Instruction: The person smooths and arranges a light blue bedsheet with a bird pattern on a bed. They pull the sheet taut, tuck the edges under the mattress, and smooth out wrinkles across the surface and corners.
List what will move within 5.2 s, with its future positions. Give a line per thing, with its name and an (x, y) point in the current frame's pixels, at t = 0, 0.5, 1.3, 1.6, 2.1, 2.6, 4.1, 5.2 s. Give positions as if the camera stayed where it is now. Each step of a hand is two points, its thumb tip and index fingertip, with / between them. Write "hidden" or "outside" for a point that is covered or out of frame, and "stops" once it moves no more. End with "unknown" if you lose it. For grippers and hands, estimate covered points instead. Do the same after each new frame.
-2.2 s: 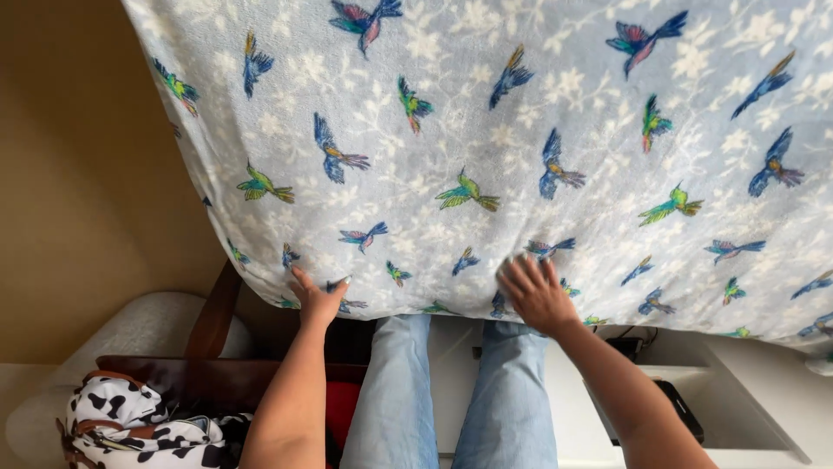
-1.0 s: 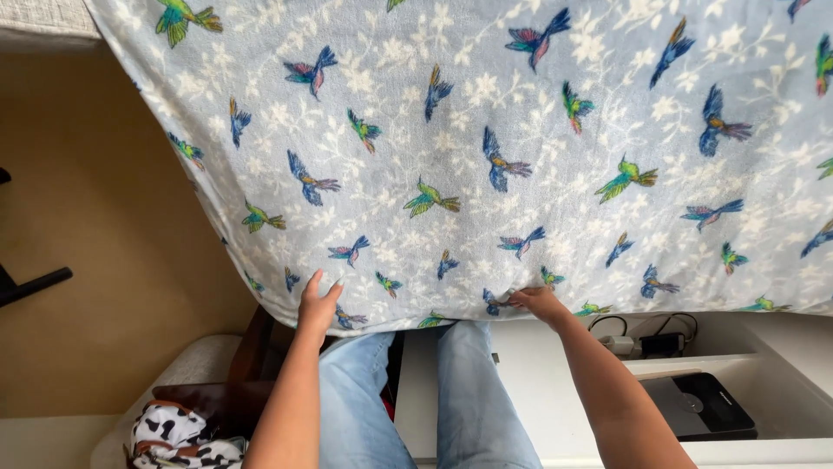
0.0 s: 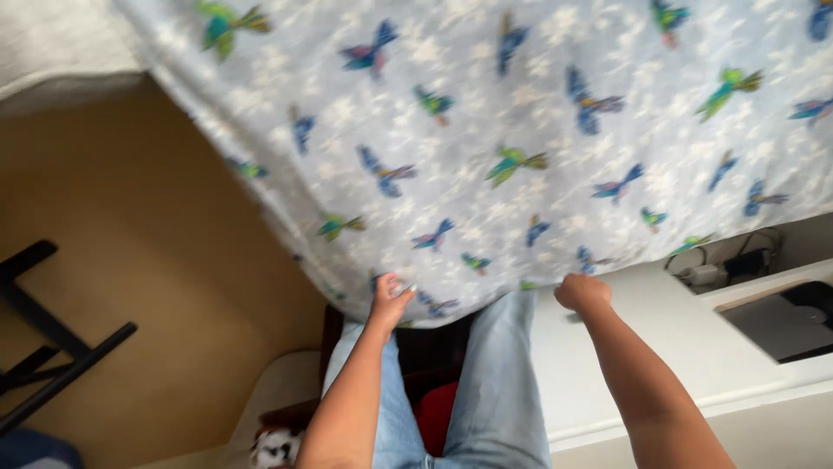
light blue bird-pattern bedsheet: (501, 137) (462, 143) (415, 177) (386, 169) (380, 170) (372, 178) (394, 163) (408, 163)
left hand: (415, 291)/(393, 276) (183, 304)/(169, 306) (259, 189)/(229, 182) (217, 137)/(197, 124) (199, 128)/(194, 127) (194, 136)/(191, 133) (307, 322)/(333, 321) (300, 240)/(301, 233)
right hand: (555, 291)/(567, 293) (392, 264)/(388, 267) (431, 315)/(444, 318) (391, 330)/(404, 329) (375, 341)/(389, 337) (361, 336)/(365, 334) (443, 308)/(447, 307) (416, 324)/(431, 313)

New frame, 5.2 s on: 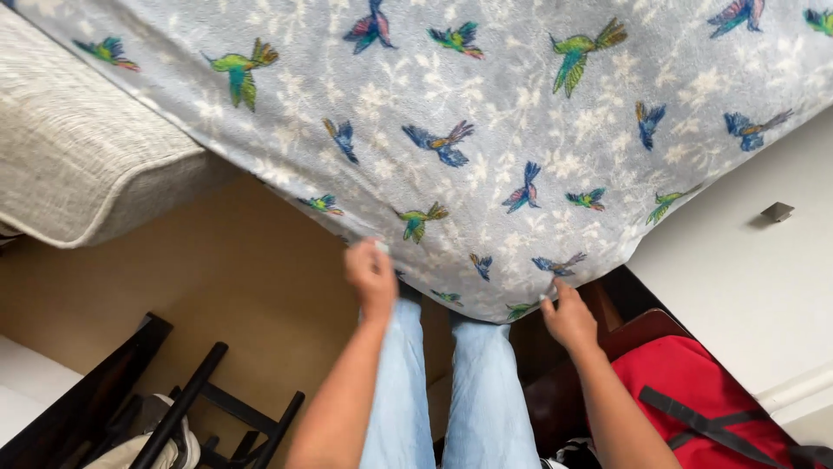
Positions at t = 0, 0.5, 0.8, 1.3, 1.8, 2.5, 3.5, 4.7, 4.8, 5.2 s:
light blue bird-pattern bedsheet: (449, 124) (399, 90) (395, 79) (392, 100) (400, 70) (390, 127) (401, 121) stops
left hand: (379, 252)/(378, 245) (252, 172)/(246, 167) (242, 175)/(241, 169) (251, 179)/(254, 179) (330, 133)/(319, 90) (421, 303)/(435, 296) (223, 180)/(215, 175) (330, 226)/(317, 229) (338, 233)/(329, 231) (379, 261)/(377, 257)
right hand: (539, 297)/(552, 279) (424, 191)/(449, 158) (471, 248)/(509, 240) (477, 266)/(516, 263) (382, 130)/(410, 97) (563, 287)/(576, 286) (483, 322)/(489, 324) (477, 318)/(476, 316) (472, 340)/(479, 337) (516, 325)/(520, 320)

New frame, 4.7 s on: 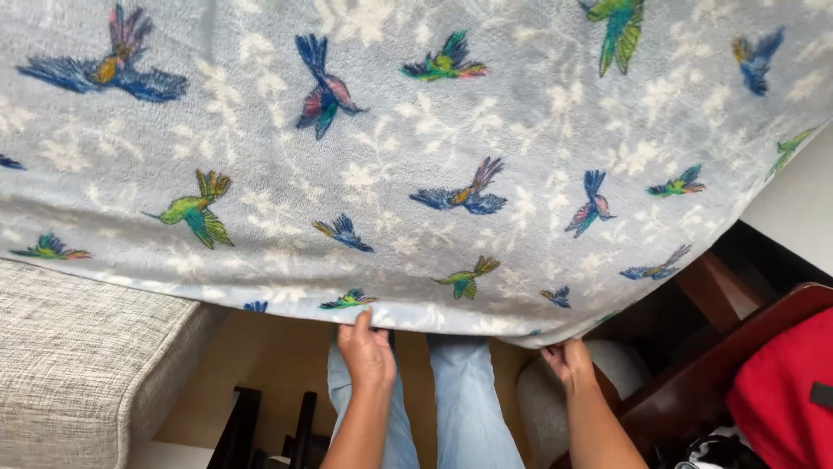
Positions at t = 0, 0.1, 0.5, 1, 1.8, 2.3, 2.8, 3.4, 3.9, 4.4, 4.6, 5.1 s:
light blue bird-pattern bedsheet: (404, 156) (410, 153) (408, 157) (431, 175) (417, 169) (410, 169) (408, 173) (437, 165) (424, 177) (433, 152) (430, 151) (406, 150)
left hand: (370, 309)/(358, 318) (382, 314)/(371, 314) (435, 319)/(432, 315) (480, 347)/(475, 338) (494, 359)/(492, 340) (508, 359)/(499, 335) (494, 351)/(496, 360) (514, 336)/(520, 319) (514, 358)/(521, 339) (377, 205)/(337, 171) (503, 283)/(507, 256) (505, 360)/(523, 334)
right hand: (559, 327)/(557, 324) (561, 351)/(568, 344) (612, 334)/(616, 326) (530, 284)/(564, 266) (576, 343)/(585, 329) (579, 362)/(577, 344) (570, 312)/(571, 305) (456, 271)/(477, 240) (613, 303)/(610, 296) (472, 235)/(492, 195) (594, 238)/(643, 217) (705, 283)/(692, 264)

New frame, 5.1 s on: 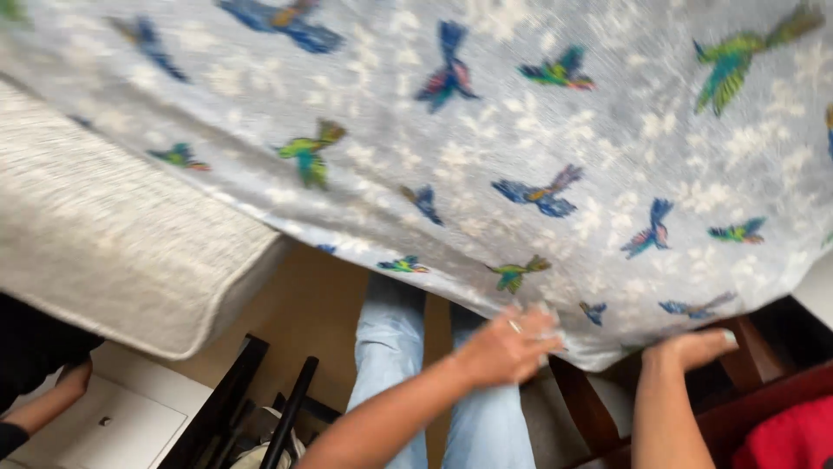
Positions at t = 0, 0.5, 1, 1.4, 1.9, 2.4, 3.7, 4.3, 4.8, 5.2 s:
light blue bird-pattern bedsheet: (475, 150) (406, 87) outside outside outside outside (475, 76) (513, 113) (512, 100) (486, 99)
left hand: (528, 359)/(550, 339) (174, 76)/(116, 69) (133, 126)/(78, 102) outside outside outside (466, 295)/(500, 265) (531, 324)/(563, 321) (568, 341)/(576, 337) (594, 364)/(585, 361)
right hand: (734, 337)/(723, 317) (636, 217)/(691, 205) (205, 129)/(179, 93) (243, 135)/(200, 104) outside outside (666, 266)/(711, 278) (708, 295)/(695, 299) (717, 303)/(708, 297) (723, 298)/(703, 292)

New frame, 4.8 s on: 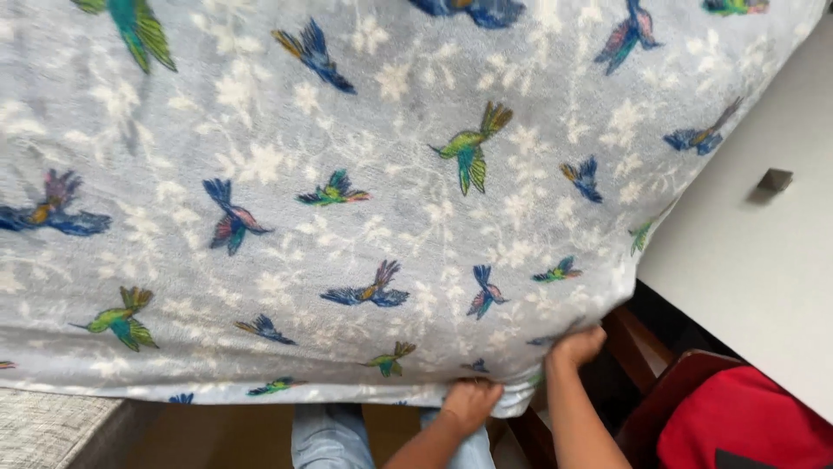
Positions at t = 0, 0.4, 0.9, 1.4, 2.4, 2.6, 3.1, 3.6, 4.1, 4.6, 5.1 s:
light blue bird-pattern bedsheet: (364, 189) (342, 193) (367, 198) (375, 185) (368, 193) (365, 196) (241, 119) (266, 88) (287, 115) (312, 178) (347, 193)
left hand: (485, 401)/(492, 393) (510, 420)/(504, 417) (539, 410)/(528, 387) (552, 430)/(547, 402) (524, 416)/(513, 387) (521, 428)/(527, 414) outside outside (510, 197)/(513, 140) (432, 433)/(443, 404) (389, 270)/(359, 233)
right hand: (594, 324)/(586, 320) (601, 315)/(587, 313) (632, 317)/(632, 306) (622, 234)/(609, 232) (666, 178)/(650, 178) (672, 233)/(669, 233) (535, 30)/outside (639, 102)/(693, 73) (371, 97)/(375, 14) outside (521, 143)/(545, 87)

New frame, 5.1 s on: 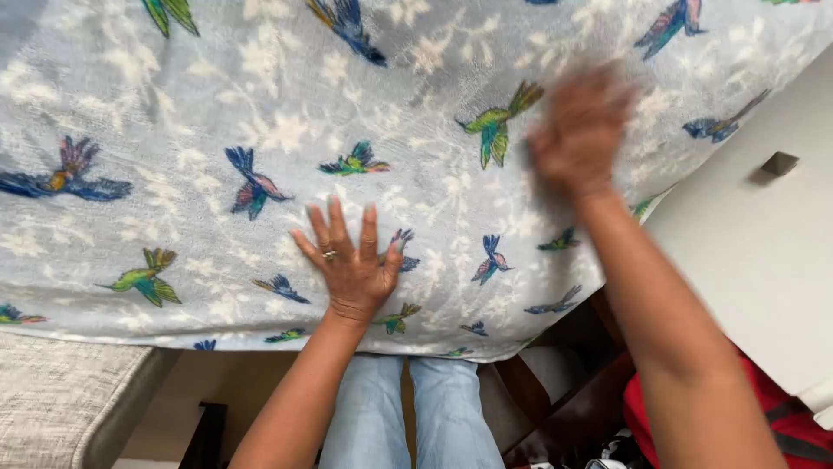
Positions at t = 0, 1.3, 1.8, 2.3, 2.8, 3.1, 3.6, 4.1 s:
light blue bird-pattern bedsheet: (364, 169) (363, 190) (270, 183) (79, 156) outside outside outside outside
left hand: (401, 244)/(375, 209) (382, 320)/(377, 302) (74, 188)/outside outside outside outside outside outside
right hand: (539, 128)/(572, 74) (570, 314)/(591, 314) (481, 276)/(508, 251) outside outside outside outside outside

